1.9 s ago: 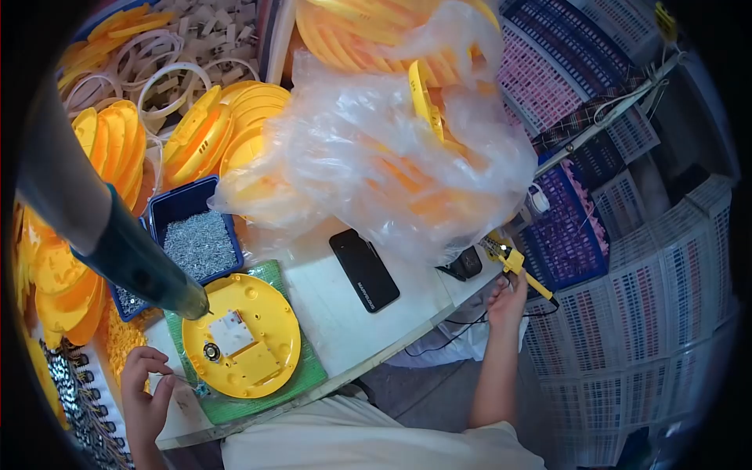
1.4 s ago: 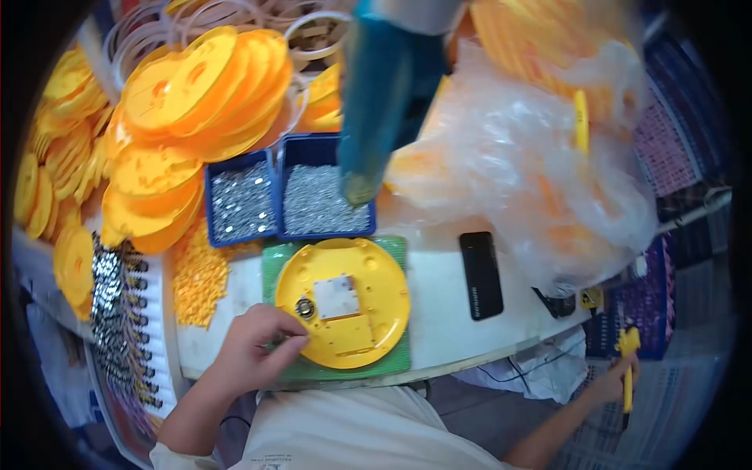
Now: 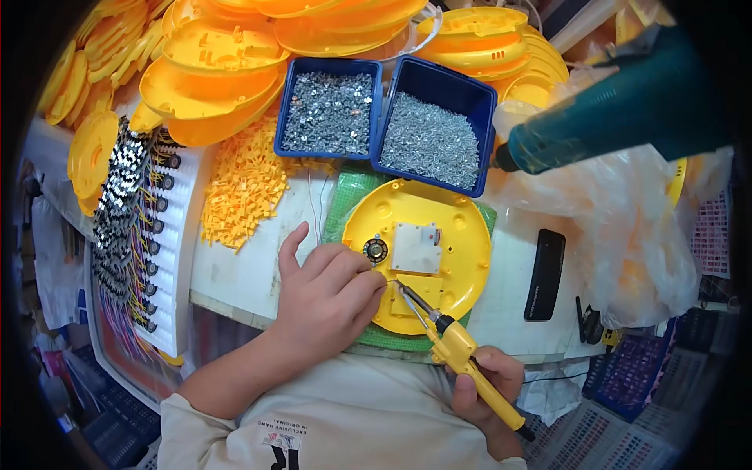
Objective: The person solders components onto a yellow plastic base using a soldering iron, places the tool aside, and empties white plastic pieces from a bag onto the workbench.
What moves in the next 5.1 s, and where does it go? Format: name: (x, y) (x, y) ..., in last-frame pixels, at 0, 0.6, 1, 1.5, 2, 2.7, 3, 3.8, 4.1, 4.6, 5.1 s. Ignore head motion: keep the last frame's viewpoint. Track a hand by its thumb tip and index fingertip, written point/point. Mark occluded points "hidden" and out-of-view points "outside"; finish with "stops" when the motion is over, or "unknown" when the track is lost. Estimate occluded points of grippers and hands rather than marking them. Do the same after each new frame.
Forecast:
yellow soldering iron: (456, 348) (449, 347) (441, 350) (436, 352) (433, 352) (469, 351) (471, 349) (494, 353) (508, 353) (493, 365) (484, 371)
left hand: (374, 290)/(374, 286) (375, 290)/(374, 285) (374, 289)/(374, 286) (373, 288)/(373, 285) (373, 288)/(373, 284) (374, 289)/(374, 285) (374, 289)/(374, 285) (307, 278)/(319, 268) (289, 286)/(287, 278) (351, 311)/(335, 296) (410, 324)/(422, 313)
right hand: (451, 379)/(481, 357) (445, 378)/(471, 352) (437, 383)/(461, 364) (432, 383)/(448, 368) (429, 384)/(444, 364) (462, 389)/(499, 358) (464, 387)/(500, 356) (494, 387)/(527, 351) (516, 383)/(536, 346) (492, 393)/(518, 368) (480, 397)/(505, 379)

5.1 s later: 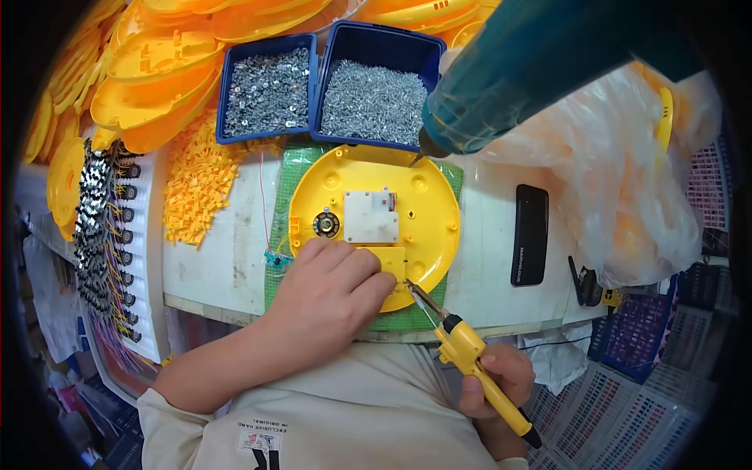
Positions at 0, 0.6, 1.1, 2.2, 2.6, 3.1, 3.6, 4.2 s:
yellow soldering iron: (463, 348) (455, 353) (457, 355) (455, 356) (479, 348) (497, 331) (511, 325) (484, 255)
left hand: (371, 301)/(382, 288) (381, 295)/(385, 288) (384, 294)/(388, 287) (384, 297)/(385, 289) (383, 297)/(384, 290) (382, 294)/(383, 289) (296, 228)/(288, 200) (213, 187)/(208, 177)
right hand: (462, 378)/(489, 357) (451, 384)/(473, 366) (451, 385)/(477, 366) (449, 389)/(476, 368) (475, 380)/(506, 356) (502, 367)/(527, 332) (518, 360)/(548, 323) (436, 285)/(465, 264)

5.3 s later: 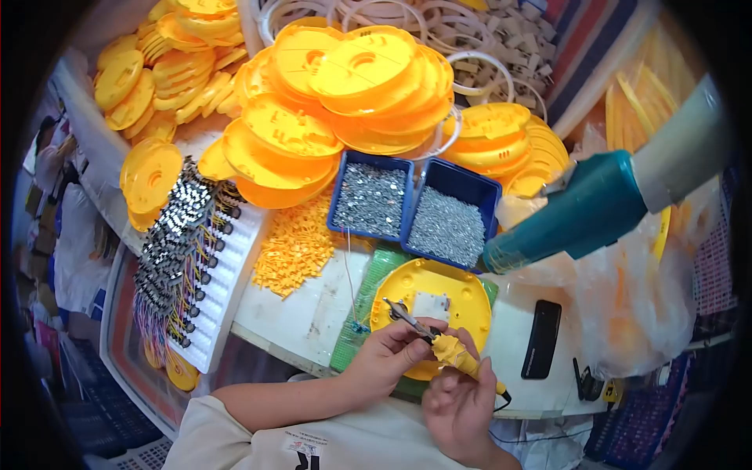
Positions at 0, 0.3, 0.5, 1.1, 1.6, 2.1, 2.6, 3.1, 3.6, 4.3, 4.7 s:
yellow soldering iron: (452, 351) (423, 326) (425, 343) (429, 357) (429, 360) (425, 359) (419, 361) (417, 363) (421, 364) (430, 359) (428, 354)
left hand: (425, 342)/(440, 325) (398, 315)/(416, 300) (405, 325)/(429, 316) (412, 340)/(436, 327) (410, 339)/(434, 331) (405, 341)/(430, 332) (399, 342)/(426, 331) (398, 343)/(426, 341) (400, 346)/(428, 339) (409, 354)/(433, 327) (430, 382)/(436, 325)
right hand: (484, 357)/(455, 353) outside/(411, 459) (445, 403)/(462, 363) (436, 386)/(422, 373) (435, 388)/(422, 379) (429, 389)/(430, 366) (424, 392)/(423, 375) (422, 394)/(419, 384) (425, 395)/(421, 382) (430, 391)/(426, 379) (432, 390)/(444, 364)

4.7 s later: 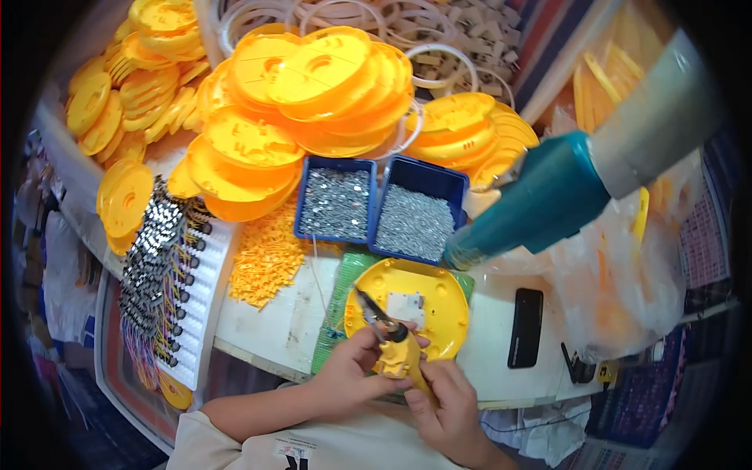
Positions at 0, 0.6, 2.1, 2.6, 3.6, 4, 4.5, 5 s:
yellow soldering iron: (403, 355) (421, 368) (479, 365) (471, 368) (464, 368) (471, 369) (477, 368) (479, 367)
small green circuit board with wires: (330, 335) (330, 335) (320, 355) hidden hidden hidden hidden hidden
left hand: (407, 382)/(408, 325) (425, 395)/(425, 337) (342, 304)/(346, 299) (391, 330)/(390, 324) (396, 332)/(392, 325) (395, 332)/(392, 325) (397, 332)/(392, 326) (387, 325)/(390, 313)
right hand: (411, 391)/(420, 364) (465, 396)/(445, 372) (490, 381)/(493, 357) (478, 387)/(482, 364) (474, 386)/(476, 365) (484, 387)/(486, 364) (489, 383)/(488, 364) (491, 381)/(488, 363)

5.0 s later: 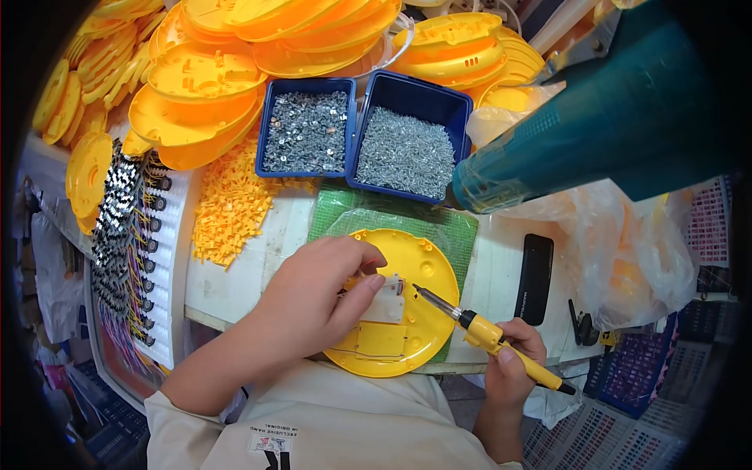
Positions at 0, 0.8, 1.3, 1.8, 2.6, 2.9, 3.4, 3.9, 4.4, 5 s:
left hand: (371, 284)/(374, 268) (378, 300)/(383, 292) stops
right hand: (500, 352)/(497, 329) (494, 353)/(486, 328) (495, 352)/(489, 327) (494, 355)/(486, 328) (499, 354)/(493, 328) (501, 357)/(495, 330) (500, 360)/(495, 331) (506, 354)/(512, 320) (503, 357)/(517, 333) (503, 357)/(516, 334)

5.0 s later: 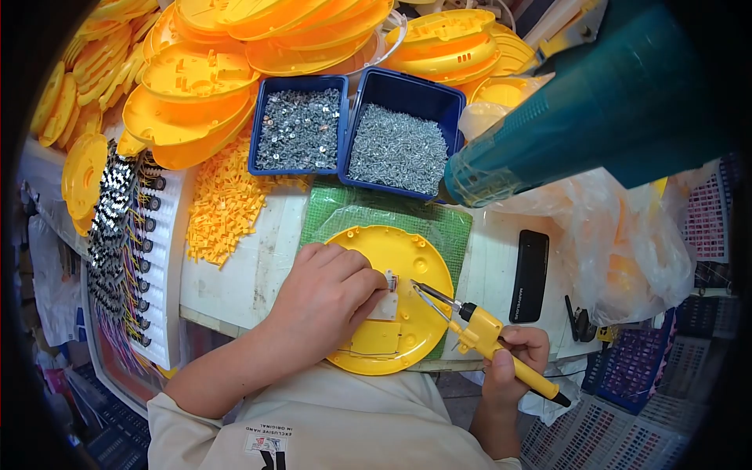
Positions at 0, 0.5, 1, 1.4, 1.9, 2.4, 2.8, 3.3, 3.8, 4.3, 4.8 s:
yellow soldering iron: (484, 333) (478, 336) (459, 332) (455, 331) (453, 333) (470, 333) (459, 332) (461, 332) (471, 334) stops
round yellow plastic base with white gearbox: (383, 300) (378, 290) (371, 287) stops
left hand: (376, 299)/(377, 288) (358, 317)/(383, 263) (370, 284)/(369, 272) stops
right hand: (498, 353)/(511, 330) (493, 360)/(506, 332) (470, 355)/(484, 333) (464, 355)/(478, 337) (464, 356)/(477, 335) (480, 356)/(496, 331) (469, 354)/(484, 331) (469, 356)/(489, 330) (481, 358)/(501, 329) stops

